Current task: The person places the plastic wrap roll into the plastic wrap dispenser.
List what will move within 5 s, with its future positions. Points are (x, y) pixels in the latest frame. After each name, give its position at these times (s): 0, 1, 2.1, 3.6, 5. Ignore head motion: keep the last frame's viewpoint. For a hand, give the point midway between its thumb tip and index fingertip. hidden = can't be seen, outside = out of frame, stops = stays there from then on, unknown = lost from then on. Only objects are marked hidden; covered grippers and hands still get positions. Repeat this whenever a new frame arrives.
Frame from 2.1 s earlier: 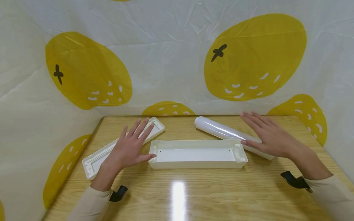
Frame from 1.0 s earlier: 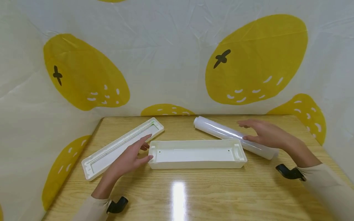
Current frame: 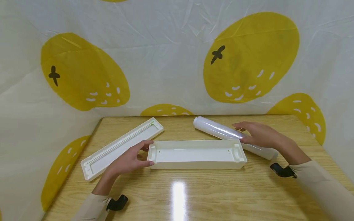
plastic wrap roll: (234, 136) (234, 133) (235, 132) (235, 131) (230, 128)
right hand: (241, 133) (236, 133) (231, 131) (232, 130) (228, 128)

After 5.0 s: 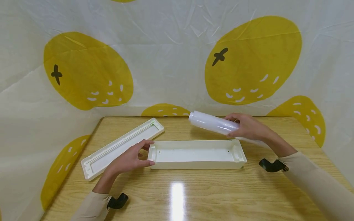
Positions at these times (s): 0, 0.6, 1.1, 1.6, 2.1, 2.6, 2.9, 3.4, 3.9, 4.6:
plastic wrap roll: (231, 129) (226, 130) (223, 131) (216, 134) (208, 136) (202, 139) (200, 141) (197, 144) (198, 147) (197, 150)
right hand: (229, 129) (224, 130) (219, 131) (212, 135) (205, 138) (199, 140) (197, 143) (195, 146) (195, 148) (194, 152)

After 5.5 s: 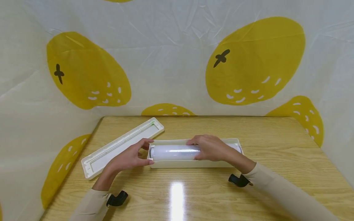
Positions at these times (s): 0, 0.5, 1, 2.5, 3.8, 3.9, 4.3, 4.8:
left hand: (157, 152) (157, 152) (157, 152) (151, 146) (128, 136) (127, 137) (124, 139) (124, 139)
right hand: (194, 153) (205, 151) (215, 145) (237, 139) (241, 143) stops

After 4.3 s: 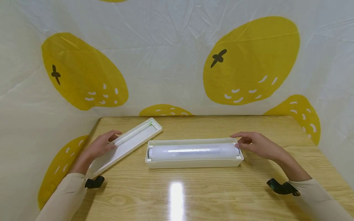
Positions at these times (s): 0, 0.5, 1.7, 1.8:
white dispenser lid with green label: (121, 149) (122, 148) (129, 143) (131, 141)
left hand: (122, 140) (122, 140) (127, 136) (128, 135)

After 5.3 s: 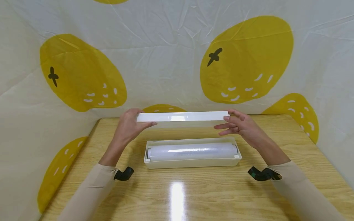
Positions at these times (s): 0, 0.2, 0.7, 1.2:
white dispenser lid with green label: (183, 120) (184, 119) (185, 122) (187, 125)

